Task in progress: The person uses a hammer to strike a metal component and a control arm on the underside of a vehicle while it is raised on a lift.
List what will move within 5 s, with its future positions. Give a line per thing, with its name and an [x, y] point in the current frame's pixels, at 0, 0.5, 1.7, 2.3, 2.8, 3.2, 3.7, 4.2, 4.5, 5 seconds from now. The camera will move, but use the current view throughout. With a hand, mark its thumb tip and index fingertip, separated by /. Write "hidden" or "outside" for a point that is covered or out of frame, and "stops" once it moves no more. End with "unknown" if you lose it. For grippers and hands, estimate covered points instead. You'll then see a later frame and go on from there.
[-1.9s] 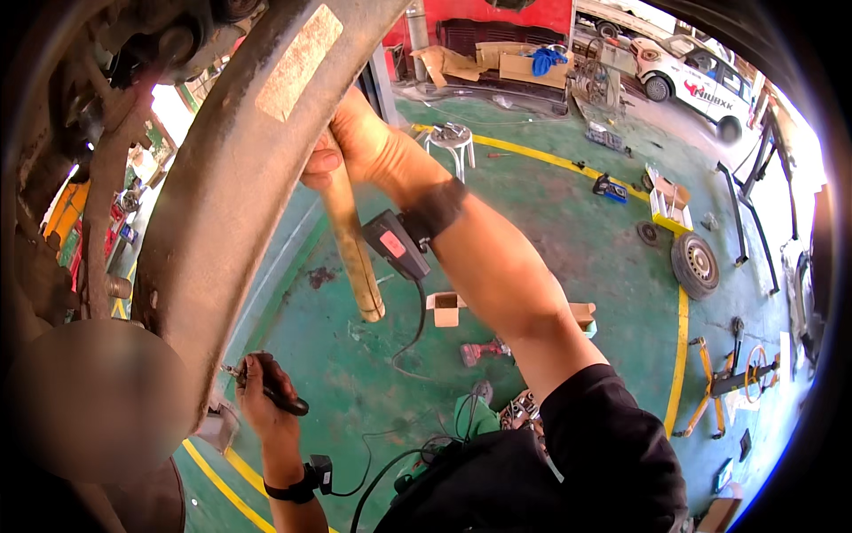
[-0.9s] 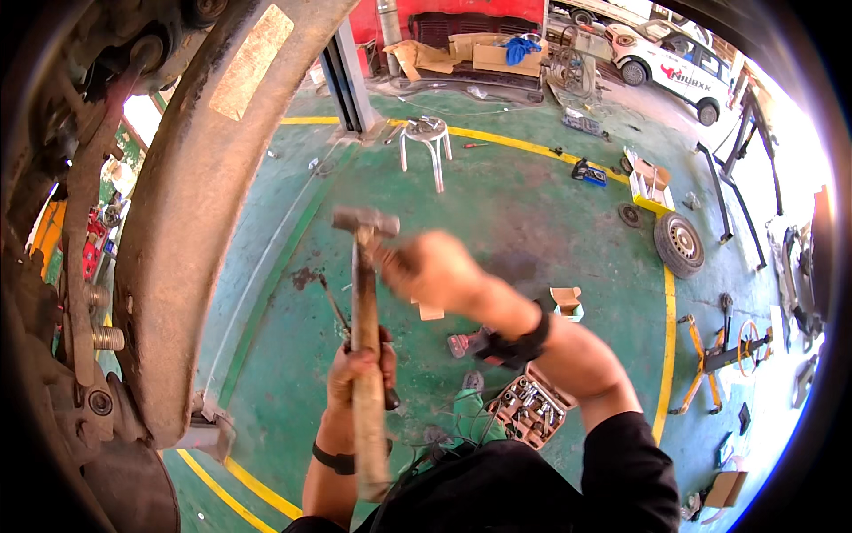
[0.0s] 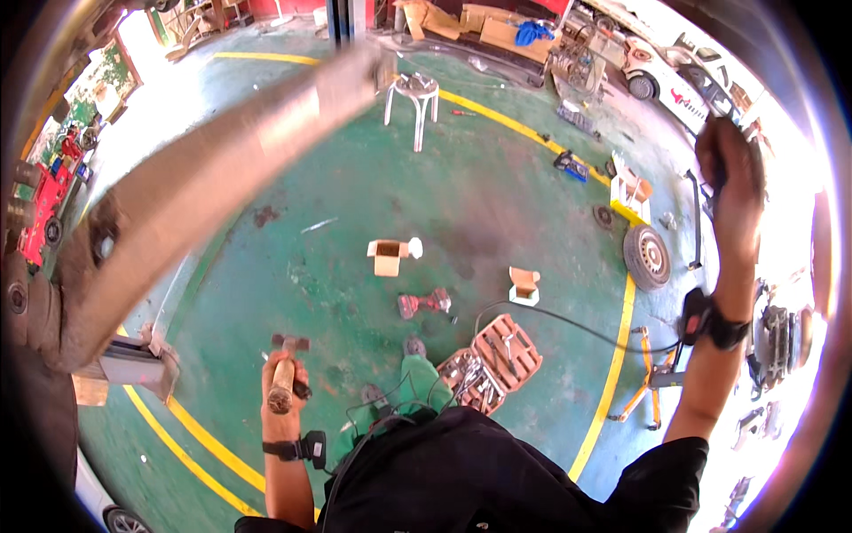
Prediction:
wooden-handled hammer: [284, 373] [331, 368] [370, 308] [319, 267] [312, 196] [311, 155] [289, 177] [307, 149] [298, 157] [316, 162]
black-handled screwdriver: [298, 386] [336, 381] [378, 324] [328, 279] [311, 240] [300, 214] [290, 186] [304, 159] [296, 165] [311, 168]
long metal bolts: [712, 140] [569, 347] [566, 145] [545, 157] outside outside outside outside [471, 70] [469, 200]
left hand: [285, 353]/[291, 359] [336, 354]/[349, 364] [371, 296]/[380, 303] [315, 257]/[323, 261] [298, 190]/[299, 188] [314, 159]/[316, 161] [298, 176]/[299, 183] [311, 143]/[315, 149] [304, 150]/[305, 155] [327, 159]/[325, 167]
right hand: [723, 126]/[701, 136] [570, 344]/[566, 348] [558, 132]/[555, 148] [539, 151]/[534, 157] outside outside outside outside [469, 69]/[466, 70] [462, 200]/[464, 196]

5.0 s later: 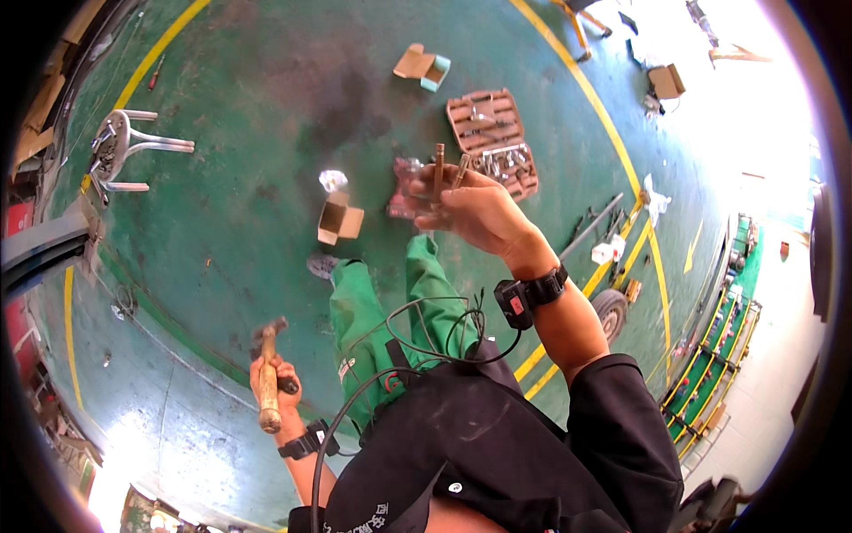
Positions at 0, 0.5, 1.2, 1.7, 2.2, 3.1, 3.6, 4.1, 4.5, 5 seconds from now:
wooden-handled hammer: [269, 373] [315, 323] [327, 288] [419, 189] [544, 187] [586, 55] outside outside hidden hidden
black-handled screwdriver: [282, 381] [324, 339] [312, 278] [393, 196] [479, 143] hidden hidden hidden hidden hidden
long metal bolts: [446, 176] [415, 241] hidden hidden hidden hidden hidden hidden hidden hidden
left hand: [260, 356]/[273, 357] [308, 315]/[328, 311] [334, 276]/[334, 283] [401, 194]/[400, 199] [483, 151]/[469, 143] [386, 87]/[366, 94] outside/[174, 14] unknown
right hand: [447, 191]/[427, 176] [408, 241]/[407, 245] [351, 272]/[347, 282] [413, 202]/[406, 201] [539, 195]/[538, 197] [576, 59]/[575, 68] outside outside outside unknown

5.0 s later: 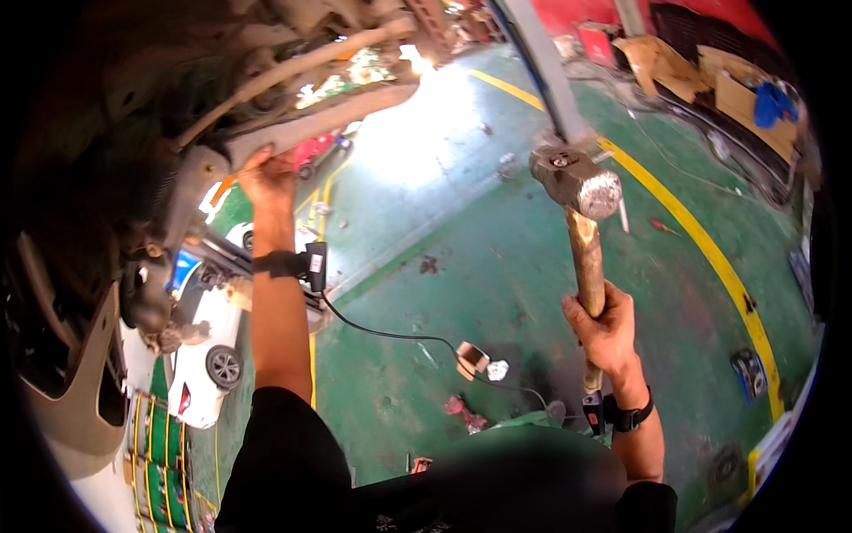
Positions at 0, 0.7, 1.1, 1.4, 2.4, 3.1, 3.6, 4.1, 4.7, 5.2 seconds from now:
wooden-handled hammer: [587, 260] [566, 250] [546, 144] [530, 164] [447, 128] [415, 140] [398, 179] [426, 168] [482, 196] [481, 230]
left hand: [270, 140]/[264, 122] [261, 152]/[251, 126] [250, 166]/[246, 142] [255, 163]/[248, 147] [246, 175]/[238, 149] [244, 174]/[238, 153] [246, 174]/[242, 151] [245, 176]/[236, 151] [256, 169]/[244, 141] [446, 203]/[450, 202]
right hand: [573, 300]/[579, 298] [556, 285]/[573, 292] [527, 144]/[521, 144] [525, 189]/[527, 186] [474, 159]/[475, 140] [445, 162]/[445, 147] [439, 191]/[435, 171] [454, 190]/[452, 173] [503, 212]/[501, 200] [484, 251]/[486, 241]

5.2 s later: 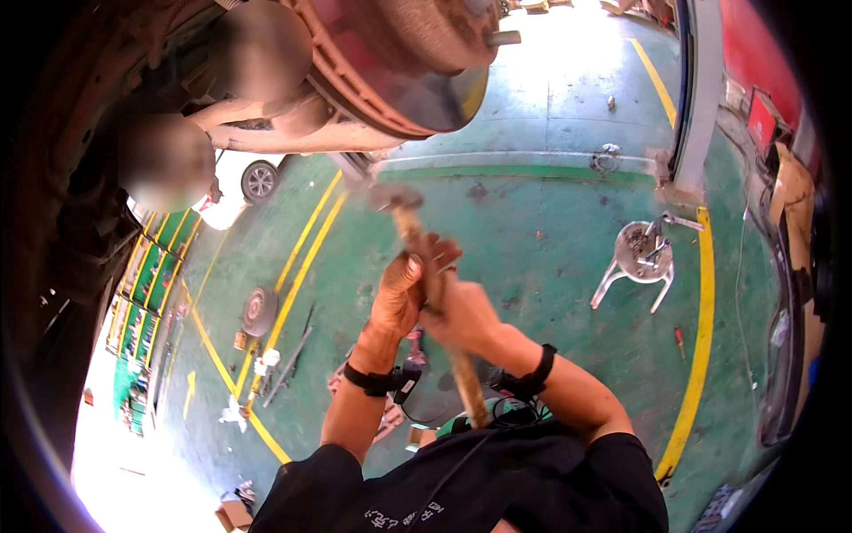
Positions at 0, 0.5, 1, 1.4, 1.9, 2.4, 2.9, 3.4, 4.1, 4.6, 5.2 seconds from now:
wooden-handled hammer: [434, 293] [452, 432] [455, 480] [514, 474] [508, 458] [382, 399] [331, 246] [281, 153] [308, 137] [287, 165] [301, 169]
left hand: [401, 262]/[427, 244] [391, 414]/[392, 412] [411, 488]/[413, 489] [462, 487]/[463, 486] [460, 475]/[455, 476] [337, 376]/[338, 351] [459, 355]/[433, 332] [383, 242]/[373, 236] [395, 245]/[393, 235] [386, 253]/[389, 240] [406, 248]/[400, 234]
right hand: [425, 310]/[443, 295] [495, 51]/[441, 87] outside/[429, 7] outside/[430, 3] outside/[455, 23] [410, 433]/[420, 423] [329, 302]/[356, 298] [260, 179]/[276, 163] [297, 170]/[318, 161] [285, 191]/[306, 185] [295, 198]/[308, 183]

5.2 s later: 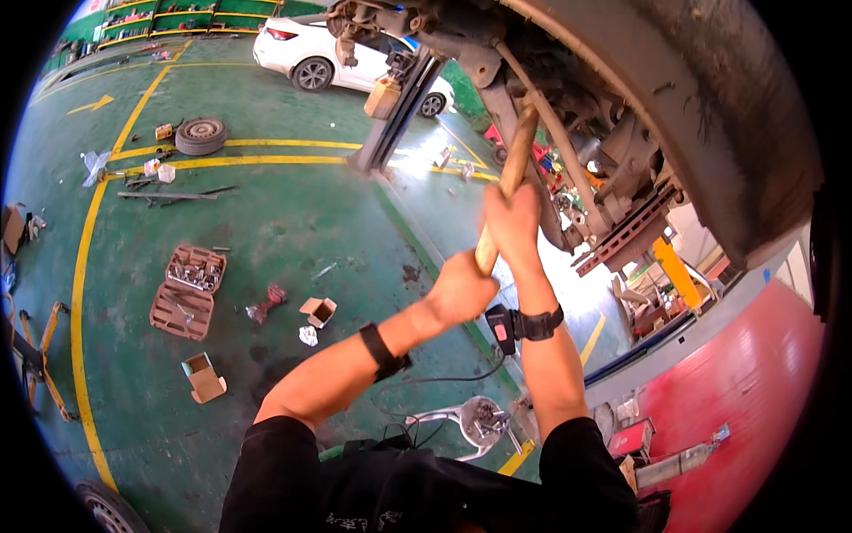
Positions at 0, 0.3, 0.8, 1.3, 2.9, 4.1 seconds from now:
wooden-handled hammer: [510, 180] [519, 189] [500, 175] [492, 197] [372, 343] [236, 327]
left hand: [487, 273]/[482, 261] [483, 278]/[479, 264] [463, 285]/[461, 273] [447, 297]/[445, 284] [316, 390]/[315, 380] [241, 335]/[238, 336]
right hand: [493, 184]/[501, 188] [504, 189]/[507, 203] [469, 201]/[483, 202] [464, 209]/[475, 214] [369, 333]/[369, 338] [266, 315]/[263, 318]

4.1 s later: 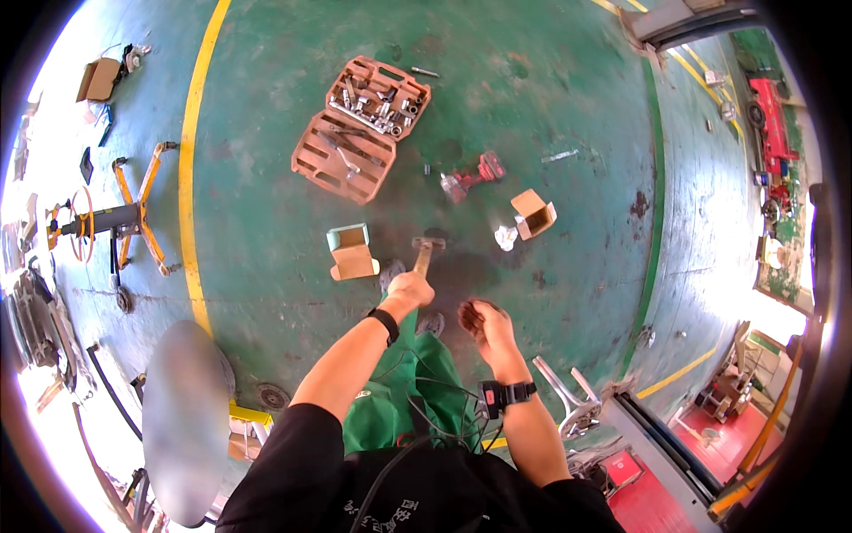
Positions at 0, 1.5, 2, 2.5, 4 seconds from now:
wooden-handled hammer: [421, 270] hidden hidden hidden [314, 234]
right hand: [477, 305]/[471, 303] [526, 385]/[520, 383] [529, 392]/[520, 396] [541, 379]/[534, 381] unknown

